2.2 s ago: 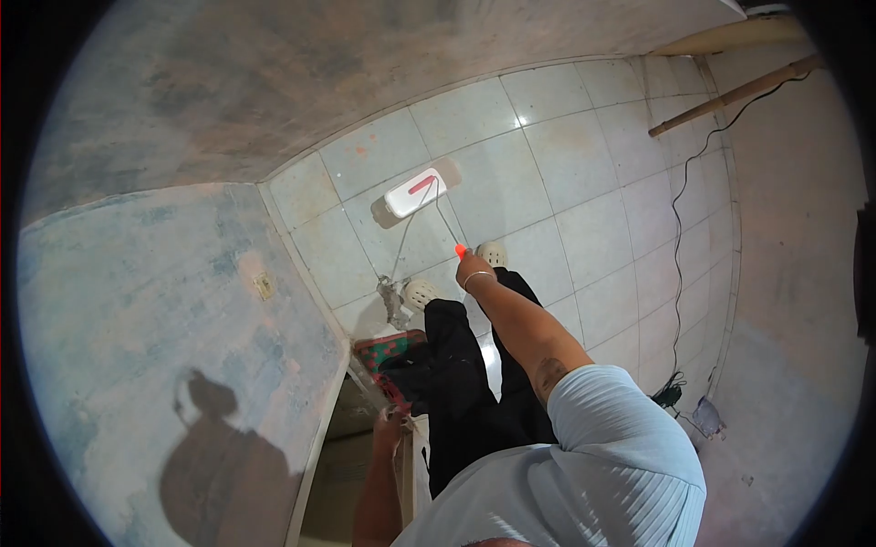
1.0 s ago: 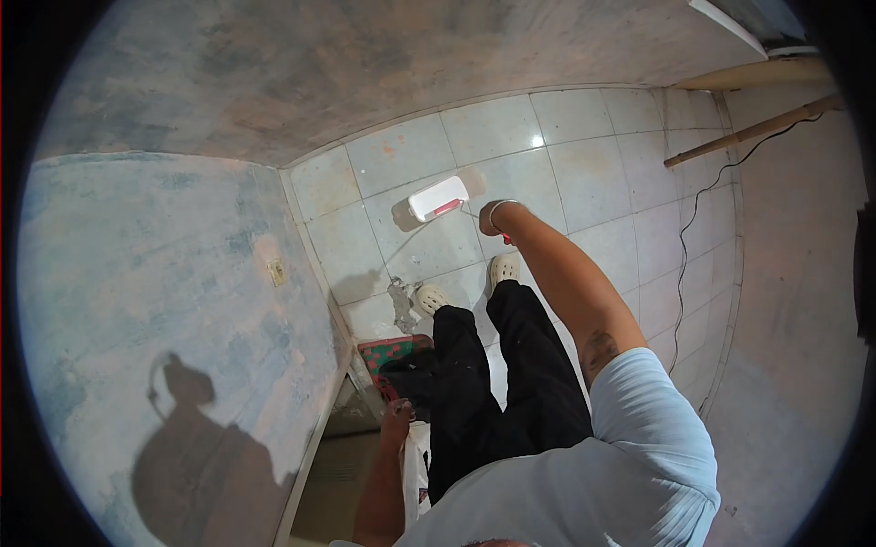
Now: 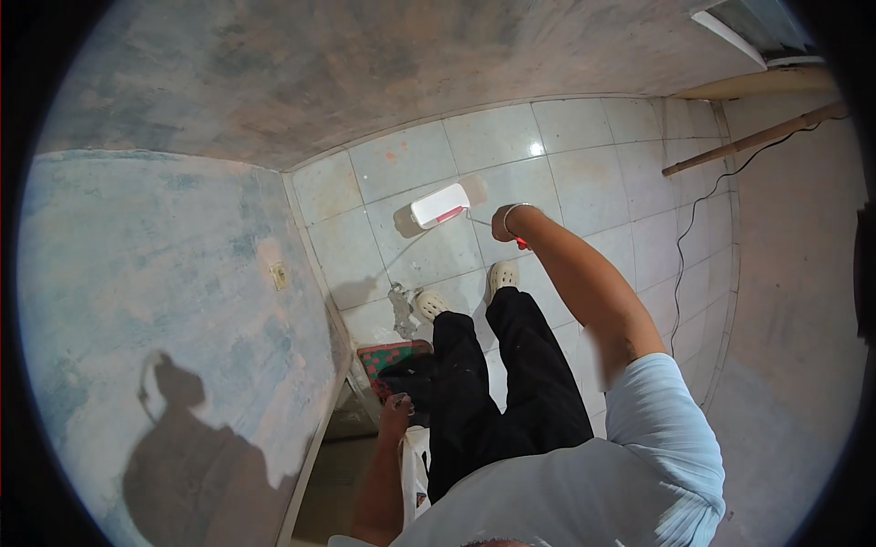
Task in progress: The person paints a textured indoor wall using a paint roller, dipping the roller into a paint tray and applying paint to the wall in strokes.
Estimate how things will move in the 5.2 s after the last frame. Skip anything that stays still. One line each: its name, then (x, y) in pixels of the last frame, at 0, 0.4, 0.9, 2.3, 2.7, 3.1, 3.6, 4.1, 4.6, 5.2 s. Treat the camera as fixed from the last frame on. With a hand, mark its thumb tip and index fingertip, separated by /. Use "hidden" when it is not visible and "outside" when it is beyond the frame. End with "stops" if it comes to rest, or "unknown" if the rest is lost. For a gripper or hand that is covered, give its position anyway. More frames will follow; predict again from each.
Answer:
long paint roller with pink sleeve and orange handle: (476, 220) (493, 218) (491, 225) (489, 230) (484, 232) (512, 210) outside outside (460, 41) (479, 19)
left hand: (406, 398)/(405, 395) (406, 398)/(405, 396) (413, 397)/(411, 395) (415, 395)/(412, 394) (412, 397)/(411, 396) (395, 398)/(395, 400) (377, 366)/(377, 365) (370, 357)/(366, 351) (372, 353)/(363, 343) (347, 346)/(344, 339)
right hand: (506, 230)/(510, 235) (532, 232)/(538, 241) (522, 263)/(521, 261) (521, 260)/(523, 262) (515, 259)/(515, 260) (573, 293)/(572, 277) (612, 232)/(635, 208) (554, 161)/(578, 128) (528, 193)/(546, 158) (529, 182)/(550, 151)

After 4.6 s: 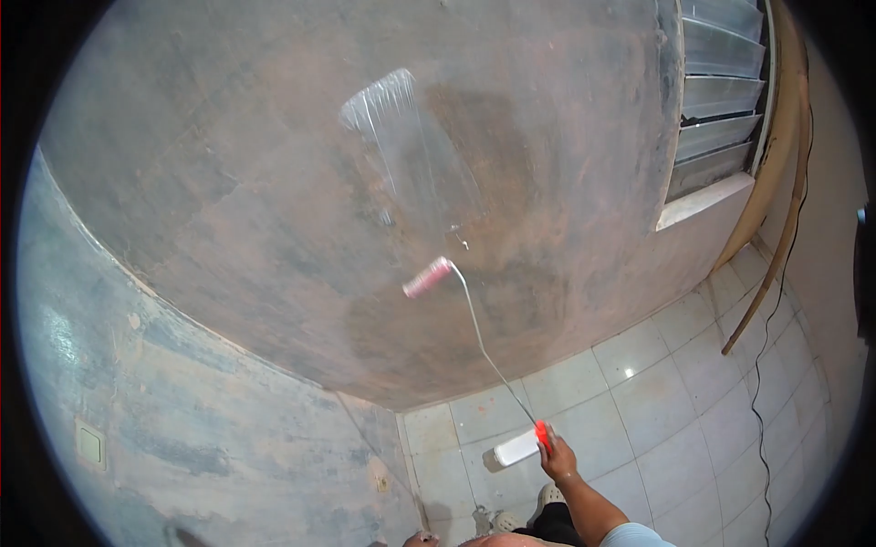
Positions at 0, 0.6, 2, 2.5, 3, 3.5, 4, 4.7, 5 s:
long paint roller with pink sleeve and orange handle: (485, 353) (489, 340) (584, 318) (604, 317) (588, 288) (550, 270) (525, 284) (479, 214) (502, 329)
left hand: (436, 539)/(432, 534) (418, 531)/(418, 527) (477, 511)/(467, 506) (479, 508)/(470, 502) (486, 497)/(475, 490) (471, 504)/(461, 496) (456, 511)/(447, 503) (422, 518)/(415, 510) (421, 518)/(414, 510)
right hand: (535, 441)/(544, 418) (528, 435)/(540, 414) (606, 419)/(619, 395) (624, 412)/(634, 389) (620, 400)/(632, 375) (590, 395)/(602, 368) (555, 407)/(567, 381) (523, 385)/(541, 351) (534, 436)/(545, 413)

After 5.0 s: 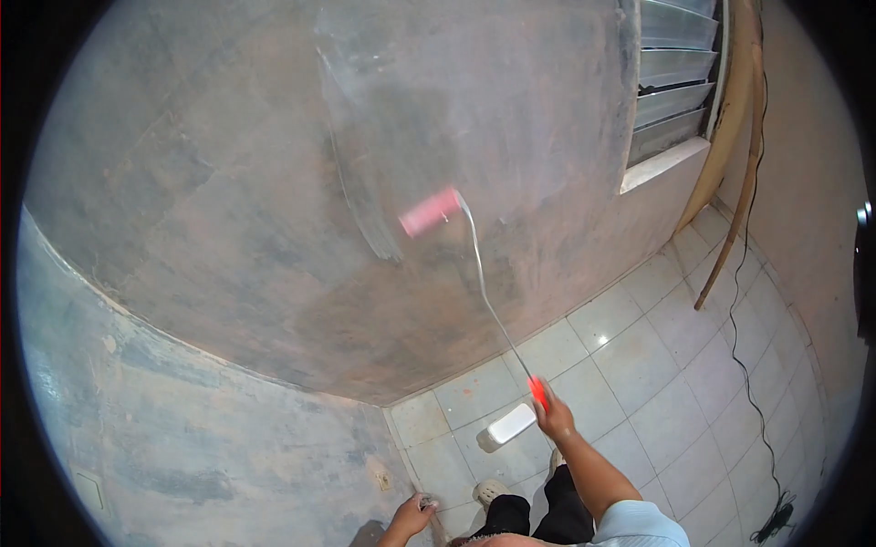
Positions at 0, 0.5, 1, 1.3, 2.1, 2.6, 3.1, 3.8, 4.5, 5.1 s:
long paint roller with pink sleeve and orange handle: (486, 301) (452, 286) (405, 283) (433, 328) (397, 312) (361, 301) (275, 248) (424, 287) (413, 265) (431, 266)
left hand: (436, 506)/(426, 500) (435, 501)/(426, 493) (428, 504)/(422, 497) (420, 511)/(413, 506) (408, 514)/(402, 508) (399, 512)/(394, 505) (392, 502)/(387, 495) (384, 496)/(379, 488) (386, 500)/(380, 490) (391, 509)/(383, 499)
right hand: (534, 402)/(541, 377) (507, 395)/(514, 370) (472, 399)/(480, 375) (476, 421)/(483, 398) (442, 422)/(450, 397) (418, 414)/(423, 388) (381, 386)/(383, 354) (459, 415)/(468, 388) (470, 412)/(484, 380) (495, 404)/(509, 373)

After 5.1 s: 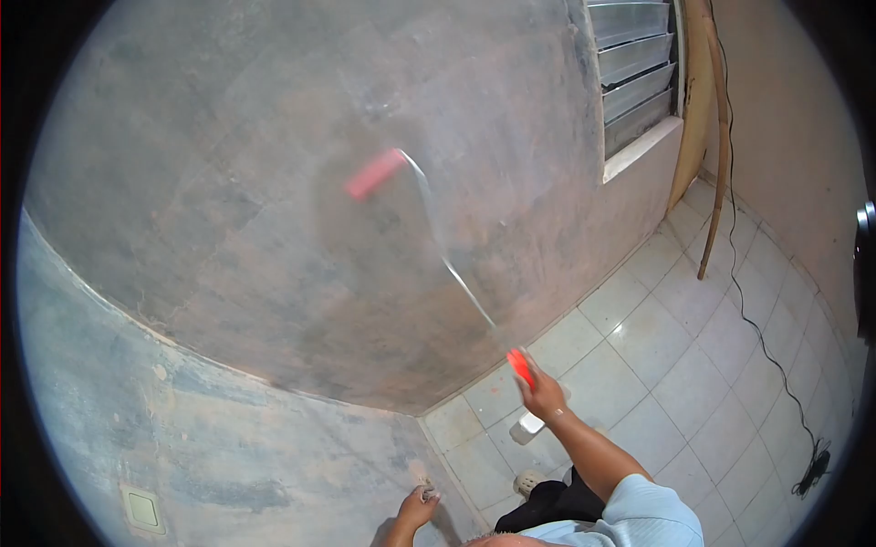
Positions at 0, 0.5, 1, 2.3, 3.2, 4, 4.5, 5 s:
long paint roller with pink sleeve and orange handle: (449, 267) (506, 272) (524, 272) (522, 174) (574, 216) (503, 84) outside (400, 34)
left hand: (438, 495)/(430, 488) (461, 486)/(451, 480) (471, 478)/(460, 474) (501, 445)/(486, 440) (501, 429)/(486, 426) (519, 412)/(501, 404) (499, 416)/(480, 411) (477, 437)/(459, 432)
right hand: (518, 375)/(526, 346) (554, 374)/(560, 348) (571, 362)/(577, 337) (596, 292)/(599, 262) (624, 301)/(627, 275) (609, 230)/(609, 196) (557, 154)/(554, 113) (526, 193)/(527, 144)

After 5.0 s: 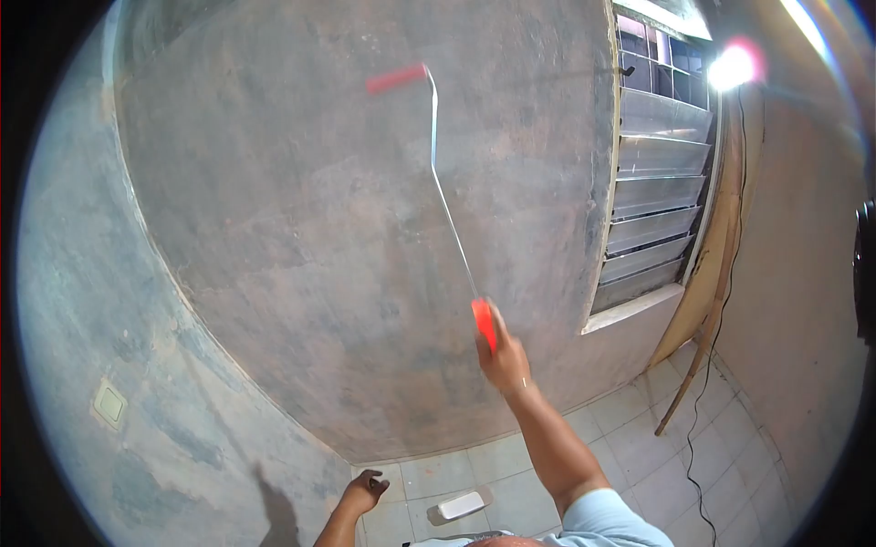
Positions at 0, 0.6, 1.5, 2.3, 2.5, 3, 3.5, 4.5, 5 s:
long paint roller with pink sleeve and orange handle: (442, 196) (401, 200) (407, 378) (373, 344) (329, 250) (355, 304) (379, 357) (342, 301) (335, 332)
left hand: (390, 486)/(378, 478) (386, 511)/(379, 501) (335, 515)/(331, 507) (387, 416)/(390, 418) (348, 353)/(356, 352) (376, 407)/(376, 406) (390, 444)/(390, 442) (358, 414)/(358, 413) (359, 435)/(359, 434)
right hand: (480, 339)/(495, 307) (427, 345)/(443, 315) (418, 458)/(431, 439) (387, 447)/(404, 430) (354, 385)/(371, 363) (370, 416)/(381, 412) (386, 451)/(392, 443) (356, 423)/(366, 417) (358, 446)/(368, 437)

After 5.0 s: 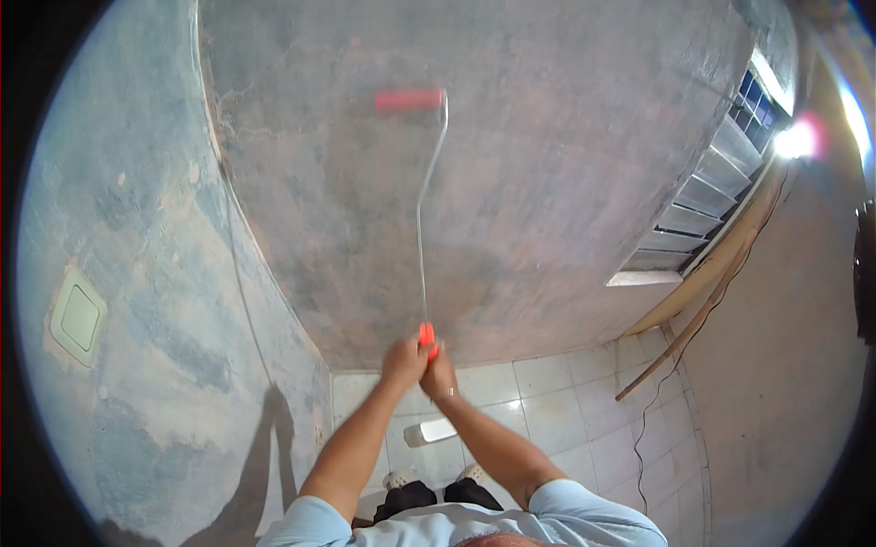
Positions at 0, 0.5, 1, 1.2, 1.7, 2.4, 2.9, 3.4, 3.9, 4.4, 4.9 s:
long paint roller with pink sleeve and orange handle: (419, 219) (415, 319) (407, 312) (413, 352) (400, 203) (409, 284) (445, 330) (413, 247) (446, 346) (455, 217) (488, 335)
left hand: (433, 345)/(424, 345) (427, 411)/(419, 411) (421, 408)/(415, 408) (430, 439)/(421, 439) (429, 342)/(422, 348) (455, 387)/(447, 395) (475, 415)/(464, 419) (449, 366)/(440, 369) (462, 425)/(451, 426) (479, 347)/(470, 350) (498, 417)/(486, 418)
right hand: (420, 359)/(429, 349) (412, 425)/(424, 415) (409, 419)/(418, 415) (418, 448)/(427, 446) (419, 359)/(432, 349) (450, 399)/(461, 393) (470, 423)/(477, 420) (439, 378)/(445, 373) (455, 431)/(459, 432) (467, 361)/(472, 352) (486, 425)/(489, 422)

